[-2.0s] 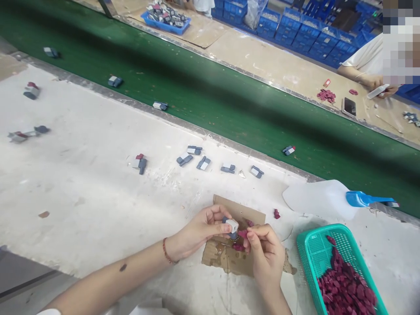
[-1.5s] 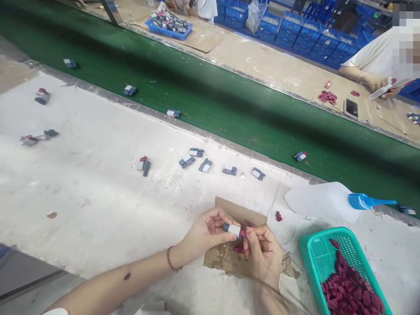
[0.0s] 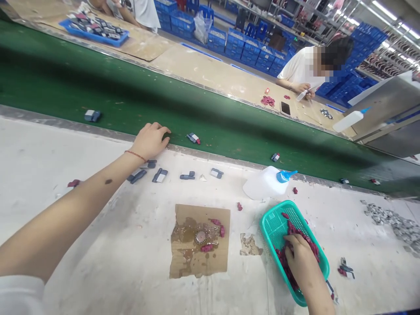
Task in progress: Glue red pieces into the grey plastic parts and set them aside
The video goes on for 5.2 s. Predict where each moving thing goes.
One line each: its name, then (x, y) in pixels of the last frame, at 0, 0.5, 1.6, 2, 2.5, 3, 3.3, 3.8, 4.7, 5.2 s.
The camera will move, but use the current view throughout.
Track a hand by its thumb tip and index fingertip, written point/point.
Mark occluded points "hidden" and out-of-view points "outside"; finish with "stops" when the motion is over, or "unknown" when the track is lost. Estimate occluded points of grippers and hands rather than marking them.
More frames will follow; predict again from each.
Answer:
grey plastic part: (147, 132) (160, 135) (170, 216) (163, 216) (160, 220) (165, 226) (169, 229) (189, 187) (210, 141) (210, 141)
grey plastic part: (93, 116) (93, 116) (93, 116) (93, 116) (93, 116) (93, 116) (93, 116) (93, 116) (204, 143) (181, 194)
small red piece: hidden hidden (174, 230) (173, 230) (179, 224) (168, 223) (169, 224) (198, 187) (211, 137) (211, 137)
left hand: (169, 138)/(170, 134) (162, 127)/(168, 134) (190, 222)/(191, 212) (186, 218)/(188, 210) (188, 225)/(196, 224) (191, 228)/(197, 241) (196, 233)/(194, 246) (208, 194)/(211, 191) (205, 148)/(209, 143) (198, 202)/(196, 199)
right hand: (290, 245)/(279, 239) (288, 241)/(280, 234) (202, 234)/(197, 236) (202, 233)/(197, 238) (209, 230)/(209, 230) (203, 233)/(202, 233) (200, 234)/(198, 237) (232, 229)/(227, 222) (284, 239)/(282, 241) (221, 228)/(219, 230)

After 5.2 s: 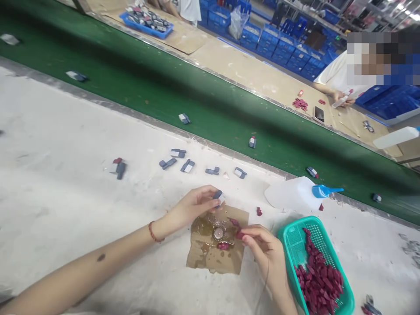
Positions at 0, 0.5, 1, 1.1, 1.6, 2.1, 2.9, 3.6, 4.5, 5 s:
grey plastic part: (217, 194) (196, 208) (200, 209) (200, 210) (207, 221) (208, 223) (224, 211) (246, 144) stops
grey plastic part: (184, 118) (184, 118) (184, 118) (184, 118) (184, 118) (184, 118) (184, 118) (262, 152) (221, 196) (213, 208)
small red piece: (240, 234) (213, 231) (214, 231) (210, 230) (219, 224) (214, 221) (232, 209) hidden (253, 148) (253, 148)
left hand: (225, 202)/(220, 199) (215, 218)/(216, 208) (210, 212)/(221, 214) (210, 211)/(222, 215) (216, 231)/(224, 224) (218, 235)/(223, 231) (215, 216)/(216, 209) (247, 156)/(256, 149) (221, 202)/(218, 198) (219, 218)/(223, 206)
right hand: (243, 235)/(240, 235) (222, 233)/(216, 239) (222, 234)/(219, 242) (220, 235)/(217, 244) (232, 226)/(228, 229) (227, 228)/(222, 232) (273, 239)/(264, 235) (301, 260)/(298, 264) (222, 232)/(218, 239) (222, 232)/(219, 241)

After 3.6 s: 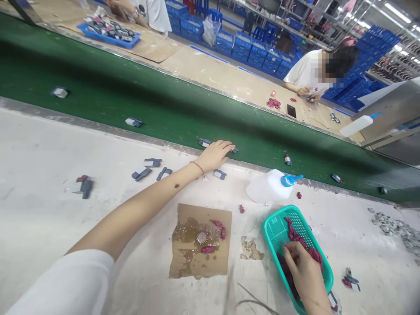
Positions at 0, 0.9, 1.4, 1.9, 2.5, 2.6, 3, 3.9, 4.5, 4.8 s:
grey plastic part: (234, 150) (183, 195) (173, 207) (180, 218) (185, 222) (186, 223) (181, 205) (199, 135) (213, 139) (213, 139)
grey plastic part: (133, 123) (133, 123) (133, 123) (133, 123) (133, 123) (133, 123) (133, 123) (133, 123) (233, 149) hidden
grey plastic part: (60, 92) (60, 92) (60, 92) (60, 92) (60, 92) (60, 92) (60, 92) (60, 92) (60, 92) (127, 113)
small red piece: hidden (195, 230) (193, 229) (203, 226) (200, 228) (200, 229) (190, 204) (204, 133) (218, 137) (218, 137)
left hand: (225, 155)/(234, 148) (198, 203)/(197, 200) (195, 219)/(202, 207) (199, 224)/(204, 227) (203, 227)/(205, 231) (204, 228)/(206, 231) (192, 209)/(197, 213) (198, 135)/(197, 134) (226, 149)/(228, 148) (200, 127)/(200, 131)
right hand: (283, 246)/(282, 250) (203, 233)/(200, 240) (203, 233)/(201, 242) (213, 229)/(210, 232) (209, 232)/(205, 237) (209, 233)/(204, 238) (220, 223)/(215, 219) (295, 246)/(291, 240) (288, 248)/(287, 250) (287, 247)/(285, 241)

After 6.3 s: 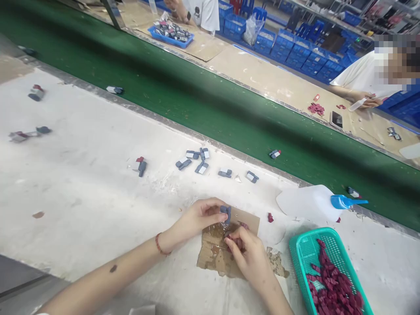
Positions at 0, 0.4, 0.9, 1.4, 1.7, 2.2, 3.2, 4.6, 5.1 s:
grey plastic part: (225, 214) (222, 214) (224, 229) (228, 234) (229, 234) (236, 237) (302, 171) stops
grey plastic part: (115, 90) (115, 90) (115, 90) (115, 90) (115, 90) (115, 90) (115, 90) (219, 216) (218, 218)
small red piece: (228, 236) (228, 235) (239, 239) (239, 237) (237, 236) (249, 240) (280, 164) stops
left hand: (231, 216)/(228, 213) (229, 221)/(231, 210) (230, 233)/(232, 226) (233, 244)/(234, 234) (233, 245)/(234, 233) (233, 246)/(234, 235) (209, 130)/(211, 124) (228, 223)/(224, 216) (223, 224)/(232, 219)
right hand: (230, 237)/(233, 246) (232, 237)/(233, 247) (242, 235)/(244, 244) (243, 234)/(245, 243) (239, 234)/(240, 242) (241, 238)/(237, 243) unknown

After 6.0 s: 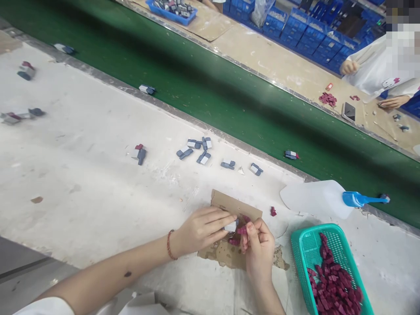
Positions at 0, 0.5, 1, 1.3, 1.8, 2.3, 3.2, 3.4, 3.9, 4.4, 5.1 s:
grey plastic part: (230, 226) (233, 227) (233, 233) (236, 235) (242, 223) (231, 123) (250, 129) stops
grey plastic part: (147, 89) (147, 89) (147, 89) (147, 89) (147, 89) (147, 89) (232, 185) (229, 202) (224, 197) (224, 198) (225, 202)
small red piece: (241, 231) (240, 229) (239, 233) (242, 235) (251, 226) (238, 122) (256, 130) stops
small red piece: hidden hidden hidden hidden hidden hidden (250, 227) (249, 226) (232, 222) (228, 222) (233, 223)
left hand: (227, 226)/(242, 217) (229, 229)/(242, 220) (230, 236)/(239, 228) (234, 238)/(240, 229) (236, 220)/(241, 214) (226, 127)/(228, 119) (232, 190)/(234, 186) (231, 205)/(236, 203) (228, 205)/(234, 199) (229, 209)/(229, 198) (227, 211)/(237, 204)
right hand: (249, 220)/(249, 238) (243, 221)/(243, 238) (243, 230)/(240, 249) (245, 231)/(239, 245) (267, 237)/(257, 249) (325, 260)/(320, 255) (251, 221)/(242, 224) (251, 223)/(240, 222) (235, 227)/(232, 232) (231, 226)/(228, 236) (237, 224)/(234, 232)

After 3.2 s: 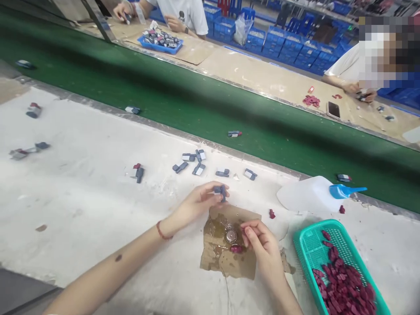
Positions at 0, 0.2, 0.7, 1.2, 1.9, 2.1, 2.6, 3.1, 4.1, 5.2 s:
grey plastic part: (220, 190) (219, 206) (214, 200) (213, 202) (214, 206) (218, 218) (221, 225) (224, 229) (201, 136) (224, 139)
grey plastic part: (133, 110) (133, 110) (133, 110) (133, 110) (133, 110) (133, 110) (133, 110) (133, 110) (133, 110) (235, 186)
small red piece: (243, 229) (242, 229) (228, 227) (223, 227) (228, 227) (236, 229) (230, 228) (231, 231) (205, 137) (219, 143)
left hand: (225, 196)/(228, 192) (226, 210)/(231, 208) (223, 212)/(229, 205) (225, 215)/(224, 205) (223, 217)/(232, 209) (227, 230)/(235, 223) (228, 238)/(234, 232) (229, 242)/(231, 238) (208, 139)/(206, 131) (235, 192)/(230, 182)
right hand: (246, 224)/(239, 229) (246, 226)/(237, 228) (233, 233)/(230, 239) (229, 232)/(227, 243) (234, 230)/(232, 238) (248, 229)/(246, 236) (241, 229)/(239, 238) (237, 233)/(235, 241) (318, 274)/(312, 271) (312, 265)/(310, 267)

